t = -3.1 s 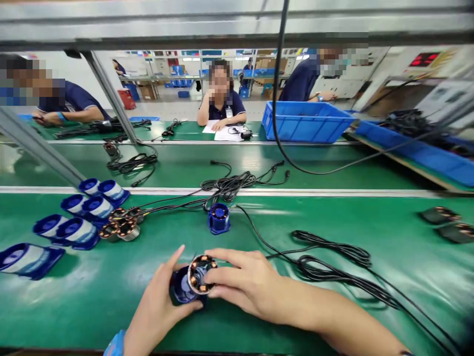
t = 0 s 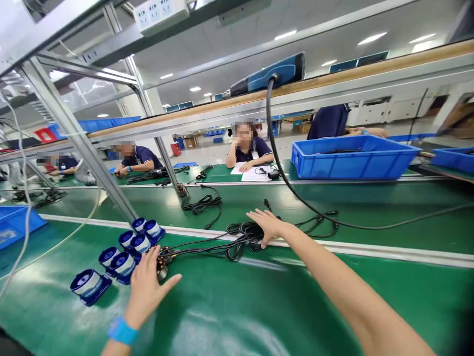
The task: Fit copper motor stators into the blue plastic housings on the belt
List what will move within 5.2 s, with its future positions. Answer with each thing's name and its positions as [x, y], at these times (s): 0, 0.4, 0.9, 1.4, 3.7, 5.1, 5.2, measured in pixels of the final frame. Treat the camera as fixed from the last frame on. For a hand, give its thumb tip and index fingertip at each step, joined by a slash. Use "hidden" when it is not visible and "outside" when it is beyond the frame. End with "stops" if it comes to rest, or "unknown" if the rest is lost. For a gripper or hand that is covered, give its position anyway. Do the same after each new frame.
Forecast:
bunch of copper stators with black cables: [163, 261] [162, 255] [228, 271] [232, 274] [249, 268] [240, 270] [237, 271]
left hand: [178, 273]/[165, 248] [169, 267]/[167, 249] [224, 293]/[223, 258] [215, 264]/[221, 255] [243, 250]/[253, 249] [236, 254]/[239, 253] [237, 255]/[240, 254]
right hand: [264, 242]/[247, 219] [284, 253]/[272, 243] outside outside outside outside outside

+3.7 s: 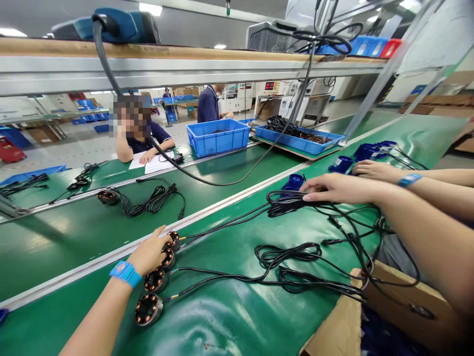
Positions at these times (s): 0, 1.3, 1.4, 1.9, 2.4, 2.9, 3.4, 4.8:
bunch of copper stators with black cables: [157, 277] [153, 285] [152, 289] [152, 291] [152, 290] [156, 286] [156, 292] [170, 242]
left hand: [160, 253]/[171, 244] [156, 261]/[160, 256] [157, 261]/[161, 257] [156, 263]/[163, 253] [157, 262]/[163, 249] [155, 267]/[163, 253] [155, 264]/[162, 249] [176, 238]/[177, 235]
right hand: [305, 204]/[302, 202] [300, 269]/[289, 253] [307, 261]/[299, 256] [303, 259]/[293, 246] [347, 283]/[345, 273] [324, 260]/[319, 254] [275, 232]/[272, 229] [311, 208]/[327, 196]

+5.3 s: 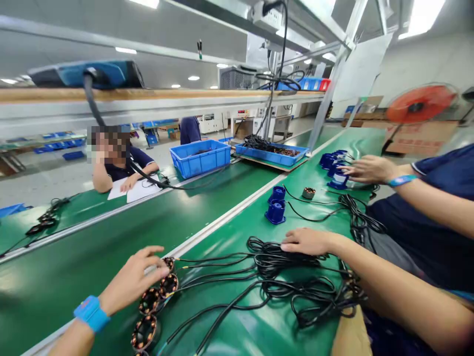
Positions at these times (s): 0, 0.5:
bunch of copper stators with black cables: [156, 300] outside
left hand: [169, 268]/[167, 267] [105, 177]/[128, 216]
right hand: [283, 248]/[287, 248] [173, 114]/[142, 145]

